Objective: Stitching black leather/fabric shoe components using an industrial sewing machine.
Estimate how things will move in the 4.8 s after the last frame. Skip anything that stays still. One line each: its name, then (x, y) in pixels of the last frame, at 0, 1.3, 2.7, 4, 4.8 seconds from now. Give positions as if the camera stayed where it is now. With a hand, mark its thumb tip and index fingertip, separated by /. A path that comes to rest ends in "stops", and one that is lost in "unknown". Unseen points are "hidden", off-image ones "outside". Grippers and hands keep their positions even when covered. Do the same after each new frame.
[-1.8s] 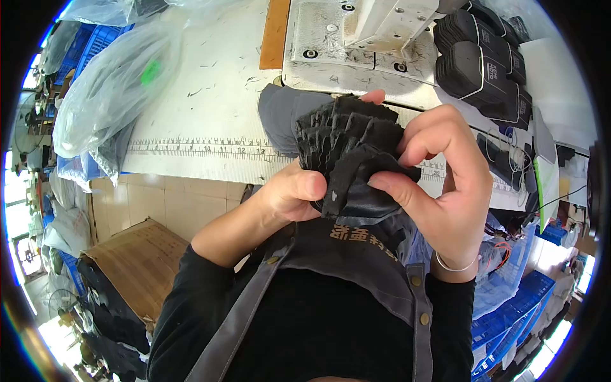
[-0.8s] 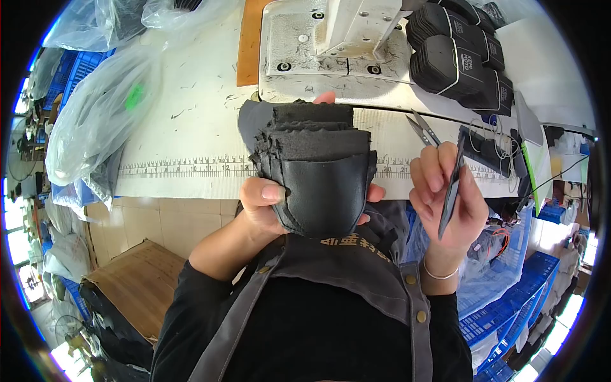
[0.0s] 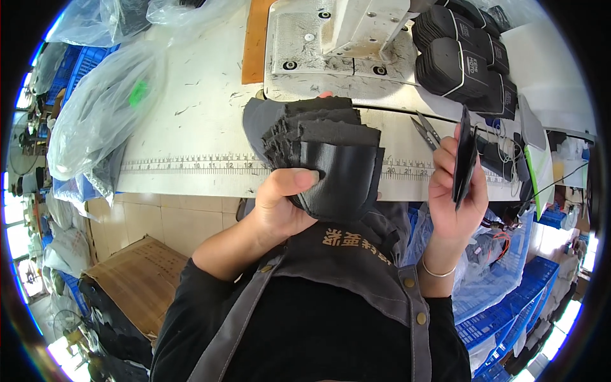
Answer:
stack of black leather shoe pieces: (327, 159) (328, 155) (314, 149) (330, 166) (325, 154)
fanned bunch of black leather shoe pieces: (465, 158) (392, 212) (387, 209) (435, 194) (378, 228)
left hand: (308, 177)/(328, 100) (330, 187)/(326, 100) (343, 189)/(327, 100) (309, 181)/(353, 119) (334, 180)/(343, 121)
right hand: (471, 158)/(454, 129) (393, 221)/(398, 197) (385, 225)/(398, 197) (451, 201)/(452, 147) (388, 243)/(389, 212)

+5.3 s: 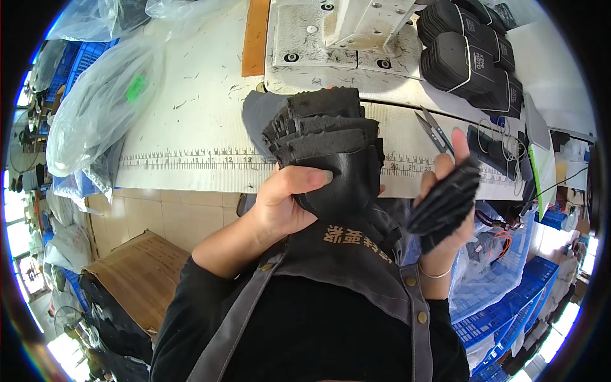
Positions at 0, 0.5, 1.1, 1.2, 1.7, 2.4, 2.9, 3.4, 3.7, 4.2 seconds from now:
stack of black leather shoe pieces: (327, 151) (329, 144) (333, 142) (337, 144) (336, 152) (328, 139) (336, 151) (339, 154) (330, 140) (338, 145)
fanned bunch of black leather shoe pieces: (446, 202) (384, 222) (384, 210) (397, 195) (460, 196) (408, 163) (456, 201) (440, 211) (409, 182) (451, 206)
left hand: (320, 176)/(357, 118) (348, 185)/(334, 95) (356, 185)/(338, 98) (333, 181)/(342, 102) (328, 186)/(362, 131) (347, 182)/(352, 116) (343, 183)/(356, 102) (340, 184)/(353, 116) (353, 190)/(357, 112) (349, 182)/(371, 119)
right hand: (456, 211)/(449, 145) (387, 236)/(397, 206) (387, 230)/(404, 201) (399, 220)/(421, 185) (472, 174)/(454, 137) (431, 186)/(429, 138) (469, 188)/(463, 160) (468, 231)/(451, 177) (425, 207)/(428, 160) (478, 215)/(458, 161)

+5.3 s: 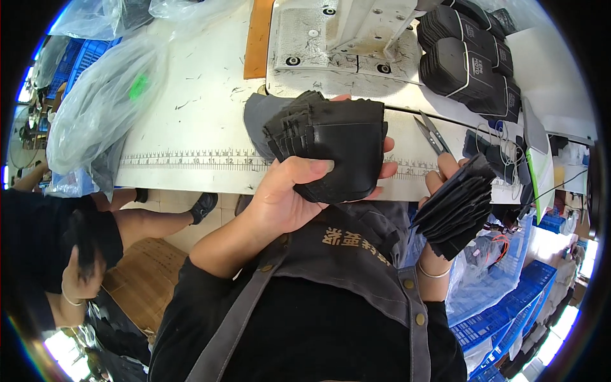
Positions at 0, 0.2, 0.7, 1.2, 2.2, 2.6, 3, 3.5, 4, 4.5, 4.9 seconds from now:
fanned bunch of black leather shoe pieces: (456, 206) (447, 217) (400, 180) (465, 200) (461, 185) (458, 202) (454, 205) (448, 204) (445, 204) (442, 209) (459, 209)
left hand: (327, 162)/(351, 101) (330, 166)/(354, 104) (344, 172)/(344, 111) (325, 168)/(342, 98) (337, 161)/(357, 110) (340, 164)/(356, 110) (345, 170)/(350, 105) (348, 173)/(347, 104) (341, 171)/(345, 104) (347, 177)/(351, 108) (336, 165)/(334, 103)
right hand: (473, 182)/(461, 180) (470, 214)/(458, 182) (412, 216)/(420, 167) (479, 194)/(472, 153) (472, 208)/(465, 152) (469, 218)/(462, 161) (469, 217)/(461, 161) (466, 220)/(453, 171) (461, 218)/(450, 167) (460, 219)/(448, 175) (479, 194)/(465, 170)

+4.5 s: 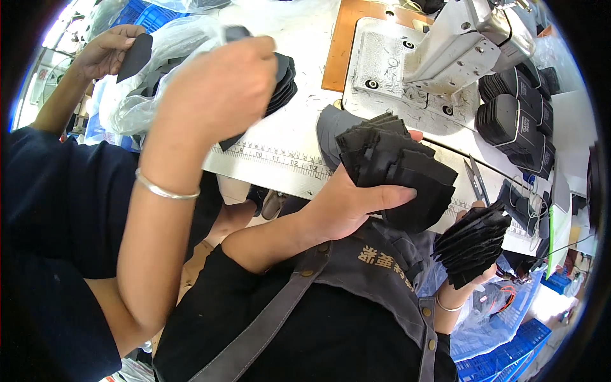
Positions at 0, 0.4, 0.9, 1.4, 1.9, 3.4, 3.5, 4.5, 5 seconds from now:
stack of black leather shoe pieces: (395, 170) (391, 162) (384, 164) (379, 152) (394, 159) (394, 166) stops
fanned bunch of black leather shoe pieces: (472, 244) (486, 245) (485, 237) (439, 211) (472, 218) (487, 211) (486, 209) (481, 208) (494, 220)
left hand: (407, 198)/(418, 139) (401, 186)/(405, 131) (379, 164)/(389, 132) (399, 170)/(401, 123) (398, 171)/(403, 122) (377, 135)/(418, 133) (377, 135)/(423, 135) (388, 168)/(424, 141) (391, 165)/(419, 139)
right hand: (485, 254)/(481, 214) (505, 235)/(497, 212) (495, 230)/(490, 208) (465, 233)/(459, 182) (483, 235)/(474, 185) (498, 239)/(501, 206) (498, 238)/(499, 206) (496, 238)/(491, 196) (505, 247)/(506, 210)

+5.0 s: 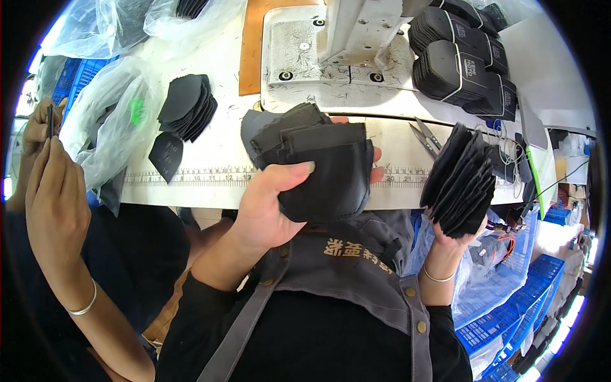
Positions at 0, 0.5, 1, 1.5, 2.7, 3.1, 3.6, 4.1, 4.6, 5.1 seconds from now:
stack of black leather shoe pieces: (317, 164) (322, 162) (316, 161) (317, 160) (315, 162) (316, 179) (333, 176) (333, 178) (327, 170) (330, 173)
fanned bunch of black leather shoe pieces: (460, 181) (433, 198) (421, 167) (450, 170) (397, 178) (455, 192) (440, 208) (480, 209) (394, 203) (453, 197)
left hand: (303, 164)/(342, 121) (327, 176)/(336, 125) (313, 171)/(339, 134) (308, 166)/(330, 135) (323, 187)/(341, 152) (294, 166)/(353, 136) (334, 169)/(344, 141) (318, 207)/(336, 135) (346, 200)/(355, 153) (326, 181)/(362, 148)
right hand: (481, 206)/(471, 167) (459, 218)/(438, 159) (453, 200)/(446, 152) (480, 205)/(468, 167) (431, 201)/(420, 149) (490, 216)/(474, 170) (480, 204)/(442, 147) (477, 207)/(443, 159) (437, 222)/(416, 167) (468, 210)/(453, 160)

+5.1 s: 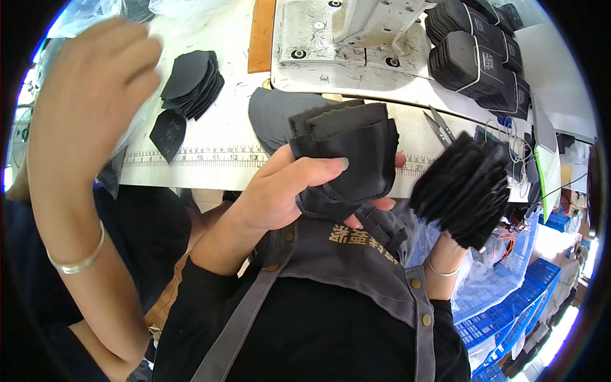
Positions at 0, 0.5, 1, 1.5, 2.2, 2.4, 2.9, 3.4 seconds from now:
stack of black leather shoe pieces: (344, 155) (347, 156) (350, 164) (335, 152) (355, 160) (349, 154) (336, 162) (350, 154)
fanned bunch of black leather shoe pieces: (463, 189) (469, 201) (414, 197) (481, 188) (433, 207) (421, 201) (406, 179) (471, 169)
left hand: (341, 162)/(377, 131) (344, 164)/(367, 147) (363, 185)/(373, 153) (309, 126)/(375, 130) (359, 163)/(357, 147) (362, 162)/(360, 150) (331, 167)/(352, 165) (318, 136)/(385, 134)
right hand: (478, 204)/(464, 152) (481, 220)/(467, 177) (449, 219)/(441, 170) (498, 183)/(481, 155) (476, 221)/(455, 176) (467, 219)/(443, 170) (447, 202)/(432, 148) (501, 205)/(495, 161)

